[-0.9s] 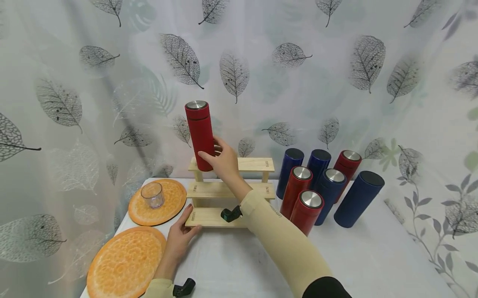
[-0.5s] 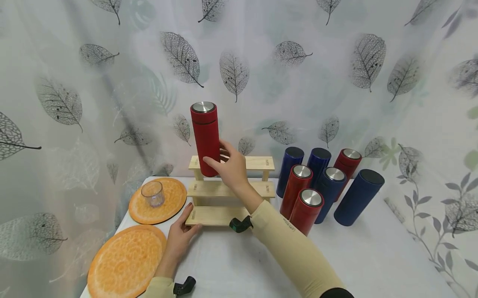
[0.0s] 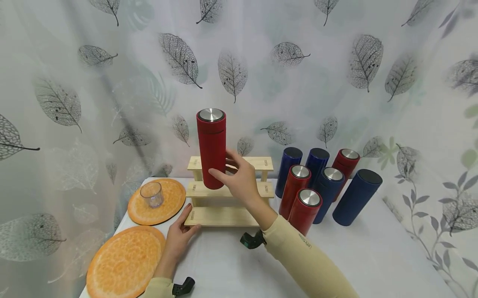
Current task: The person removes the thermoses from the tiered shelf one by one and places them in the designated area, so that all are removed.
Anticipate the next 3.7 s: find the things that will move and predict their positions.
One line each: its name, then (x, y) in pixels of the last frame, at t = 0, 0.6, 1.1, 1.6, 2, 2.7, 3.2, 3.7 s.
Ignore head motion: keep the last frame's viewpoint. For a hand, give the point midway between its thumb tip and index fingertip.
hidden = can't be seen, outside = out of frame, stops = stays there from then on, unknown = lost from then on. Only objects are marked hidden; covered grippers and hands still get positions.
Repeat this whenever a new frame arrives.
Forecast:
red thermos with silver lid: (212, 148) (234, 174) (256, 203) (287, 232) (315, 242) (346, 223) (345, 218) (338, 221)
right hand: (216, 158) (237, 185) (258, 214) (287, 242) (313, 251) (342, 231) (343, 224) (338, 227)

